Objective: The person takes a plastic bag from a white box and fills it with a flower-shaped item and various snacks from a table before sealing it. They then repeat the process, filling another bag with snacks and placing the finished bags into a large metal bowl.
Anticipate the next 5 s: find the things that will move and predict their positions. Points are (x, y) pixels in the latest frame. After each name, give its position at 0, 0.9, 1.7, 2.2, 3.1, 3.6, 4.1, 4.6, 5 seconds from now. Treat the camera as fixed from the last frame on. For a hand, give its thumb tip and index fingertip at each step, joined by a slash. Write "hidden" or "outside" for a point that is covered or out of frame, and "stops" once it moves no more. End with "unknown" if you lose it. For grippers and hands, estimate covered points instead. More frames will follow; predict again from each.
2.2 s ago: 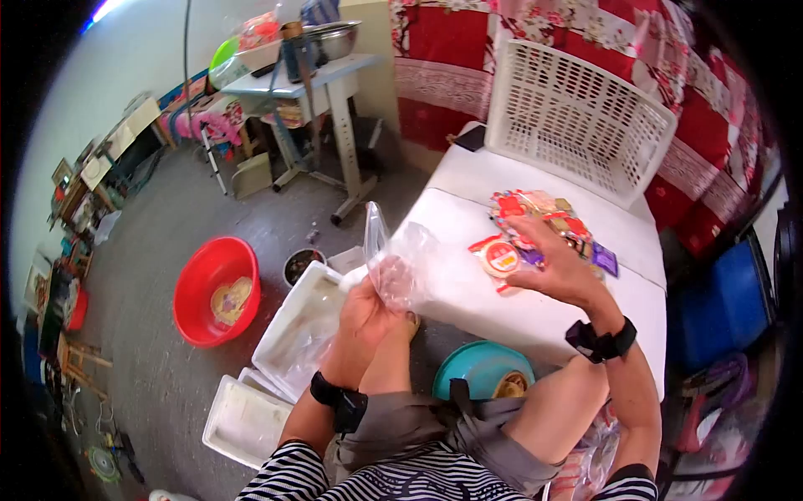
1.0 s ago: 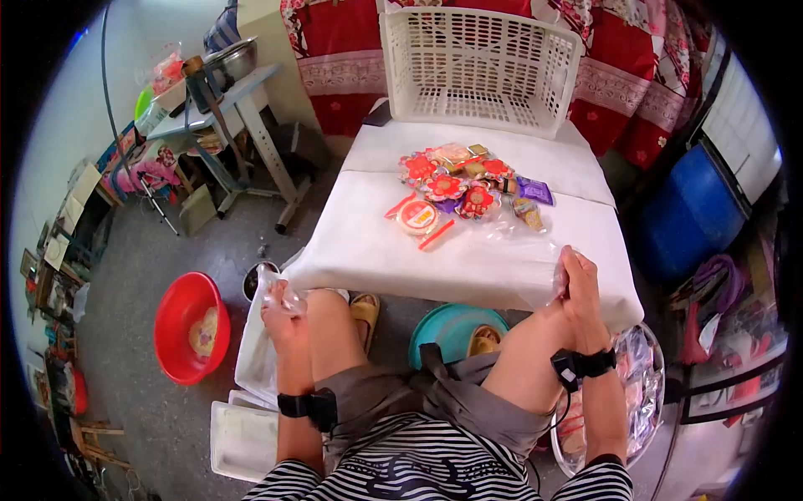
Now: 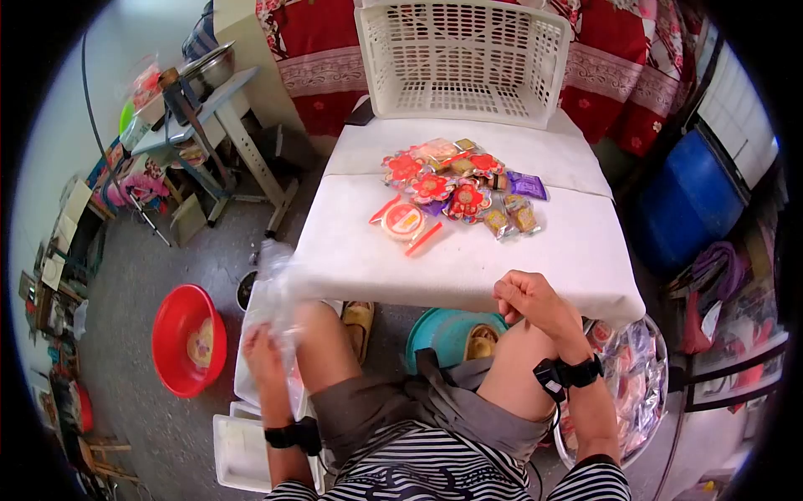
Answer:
clear plastic bag: (276, 298) (256, 319) (362, 229) (358, 214) (348, 224) (349, 223) (339, 220) (328, 225) (334, 224)
red flower-shaped packet: (429, 187) (429, 187) (429, 187) (429, 187) (429, 187) (433, 186) (392, 258) (386, 236) (390, 224)
left hand: (264, 323)/(266, 320) (245, 344)/(245, 339) (370, 240)/(358, 250) (378, 239)/(379, 228) (313, 234)/(313, 223) (372, 242)/(371, 235) (352, 229)/(347, 232) (361, 233)/(358, 223) (365, 235)/(364, 219)
right hand: (496, 282)/(498, 298) (483, 291)/(488, 300) (372, 266)/(366, 226) (401, 243)/(402, 232) (395, 221)/(409, 228) (447, 179)/(458, 191) (409, 231)/(417, 242) (409, 224)/(403, 234) (409, 219)/(404, 226)

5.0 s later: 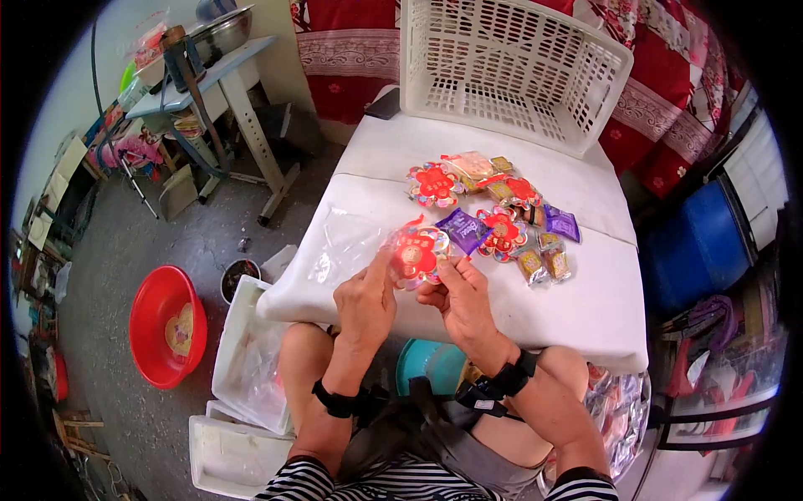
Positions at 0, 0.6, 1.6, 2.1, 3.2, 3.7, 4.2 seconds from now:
clear plastic bag: (349, 247) (346, 255) (354, 259) (362, 260) (361, 262) (345, 281) (363, 274)
red flower-shaped packet: (417, 256) (399, 273) (360, 259) (357, 264) (350, 263) (330, 282) (347, 274)
red flower-shaped packet: (433, 184) (433, 184) (433, 184) (425, 187) (396, 260) (359, 274) (371, 276)
left hand: (385, 266)/(386, 245) (379, 264)/(382, 247) (383, 268)/(388, 253) (393, 280)/(391, 281) (395, 280)/(399, 264) (384, 281)/(392, 267) (409, 316)/(409, 302)
right hand: (442, 255)/(434, 262) (418, 266)/(408, 271) (408, 271)/(396, 270) (437, 199)/(432, 182) (423, 266)/(411, 274) (390, 299)/(385, 310) (425, 276)/(425, 259)

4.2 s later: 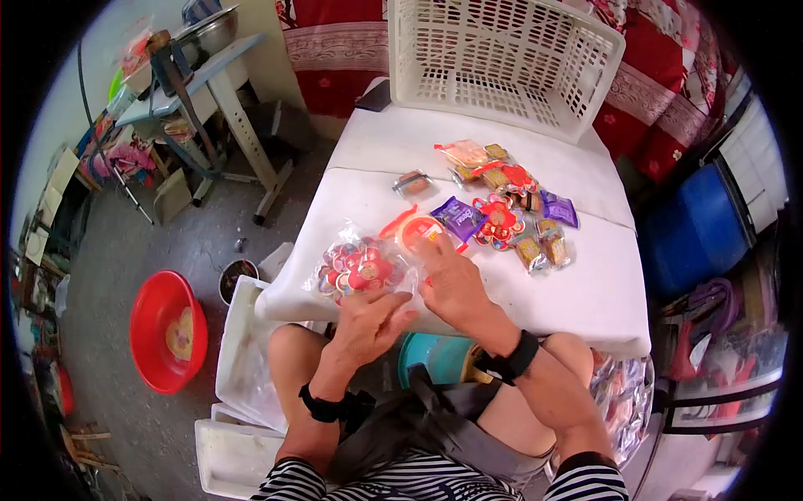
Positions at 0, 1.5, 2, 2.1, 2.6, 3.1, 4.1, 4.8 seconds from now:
clear plastic bag: (360, 268) (361, 276) (524, 387) (578, 390) (596, 436) hidden hidden hidden
red flower-shaped packet: (344, 269) (392, 276) (539, 381) (593, 383) hidden hidden hidden hidden
red flower-shaped packet: (369, 269) (364, 287) (524, 386) (579, 390) (597, 431) hidden hidden hidden
left hand: (409, 308)/(409, 295) (355, 275)/(361, 252) (517, 453)/(539, 443) (518, 460)/(539, 448) (460, 416)/(471, 394) (396, 406)/(399, 394) (314, 446)/(308, 447) (279, 397)/(271, 388)
right hand: (423, 268)/(423, 250) (519, 241)/(515, 253) (558, 406)/(548, 387) (600, 426)/(602, 405) (569, 471)/(567, 468) (616, 376)/(610, 372) (555, 347)/(557, 328) (558, 342)/(558, 326)

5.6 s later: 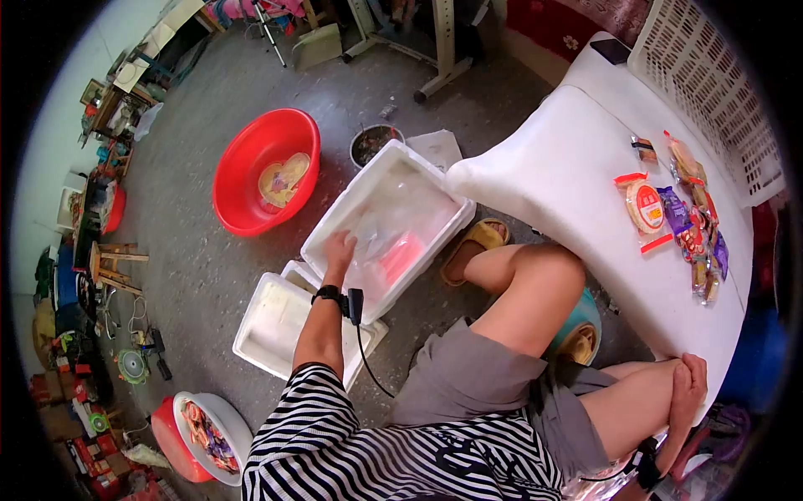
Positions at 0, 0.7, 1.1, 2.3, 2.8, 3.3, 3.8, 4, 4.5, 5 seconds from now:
clear zip bag with red strip: (374, 244) (374, 244) (396, 230) (369, 253) (369, 253) (369, 253) (381, 235) (378, 245) (701, 344) (760, 293)
left hand: (356, 235)/(349, 228) (411, 230)/(412, 228) (388, 254)/(391, 249) (378, 288)/(378, 285) (327, 245)/(323, 245) (348, 272)/(340, 254) (371, 247)/(372, 236) (366, 221)/(365, 223) (632, 239)/(633, 231) (712, 206)/(711, 215)
right hand: (683, 368)/(685, 356) (681, 368)/(684, 358) (681, 369)/(684, 358) (683, 366)/(687, 355) (684, 365)/(686, 355) (683, 365)/(686, 355) (683, 366)/(687, 355) (684, 368)/(687, 357) (694, 276)/(691, 236) (749, 255)/(737, 251)

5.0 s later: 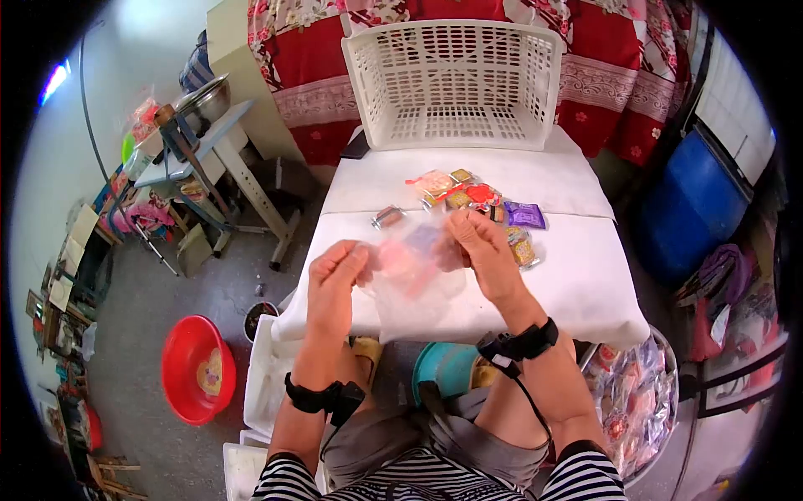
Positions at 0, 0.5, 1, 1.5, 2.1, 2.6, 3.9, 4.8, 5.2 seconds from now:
clear zip bag with red strip: (412, 263) (382, 238) (376, 248) (374, 245) (369, 246) (368, 244) (370, 241) (361, 245) (364, 246)
left hand: (360, 247)/(372, 250) (306, 229)/(302, 224) (415, 287)/(407, 276) (401, 279)/(398, 280) (396, 275)/(395, 268) (395, 272)/(398, 272) (382, 276)/(384, 279) (386, 276)/(392, 280) (362, 261)/(366, 263)
right hand: (451, 223)/(443, 232) (443, 235)/(439, 238) (424, 245)/(427, 258) (407, 262)/(406, 276) (405, 262)/(401, 272) (404, 261)/(402, 269) (401, 276)/(402, 283) stops

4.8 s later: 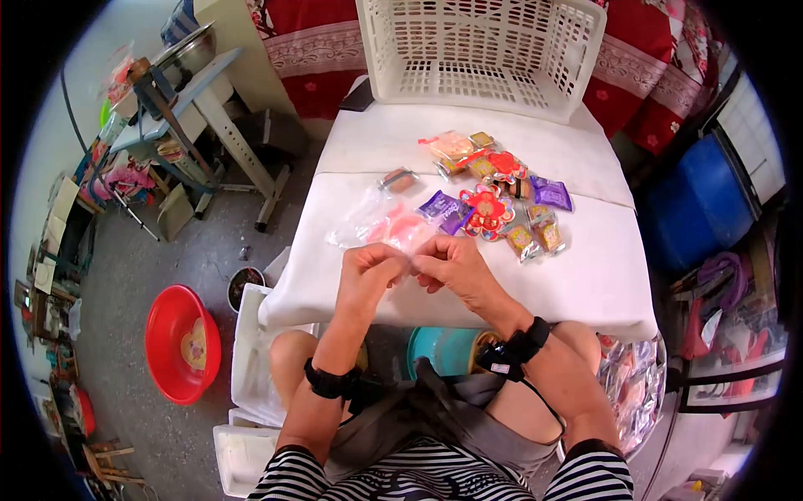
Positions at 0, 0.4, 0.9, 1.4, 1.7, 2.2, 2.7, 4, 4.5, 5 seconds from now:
clear zip bag with red strip: (379, 225) (382, 227) (386, 220) (386, 224) (396, 231) (403, 229) (404, 227) (400, 228) (393, 225) (396, 223)
wrapped golden biscuit: (550, 235) (550, 235) (550, 235) (550, 235) (550, 235) (550, 235) (511, 250) (371, 217) (374, 217) (365, 213)
wrapped golden biscuit: (522, 240) (522, 240) (522, 240) (522, 240) (522, 240) (522, 240) (522, 240) (506, 237) (401, 223) (387, 219)
left hand: (400, 257)/(407, 263) (371, 237)/(376, 240) (388, 248)/(386, 233) (385, 244)/(385, 237) (394, 247)/(396, 243) (416, 253)/(418, 248) (422, 256)/(425, 251) (421, 256)/(427, 241) (421, 254)/(427, 236) (412, 251)/(417, 235)
right hand: (417, 256)/(417, 262) (423, 257)/(422, 261) (443, 228)/(441, 241) (442, 238)/(442, 251) (457, 247)/(461, 256) (561, 229)/(575, 216) (516, 253)/(513, 256) (510, 249)/(518, 245) (427, 247)/(426, 254) (541, 220)/(540, 209)

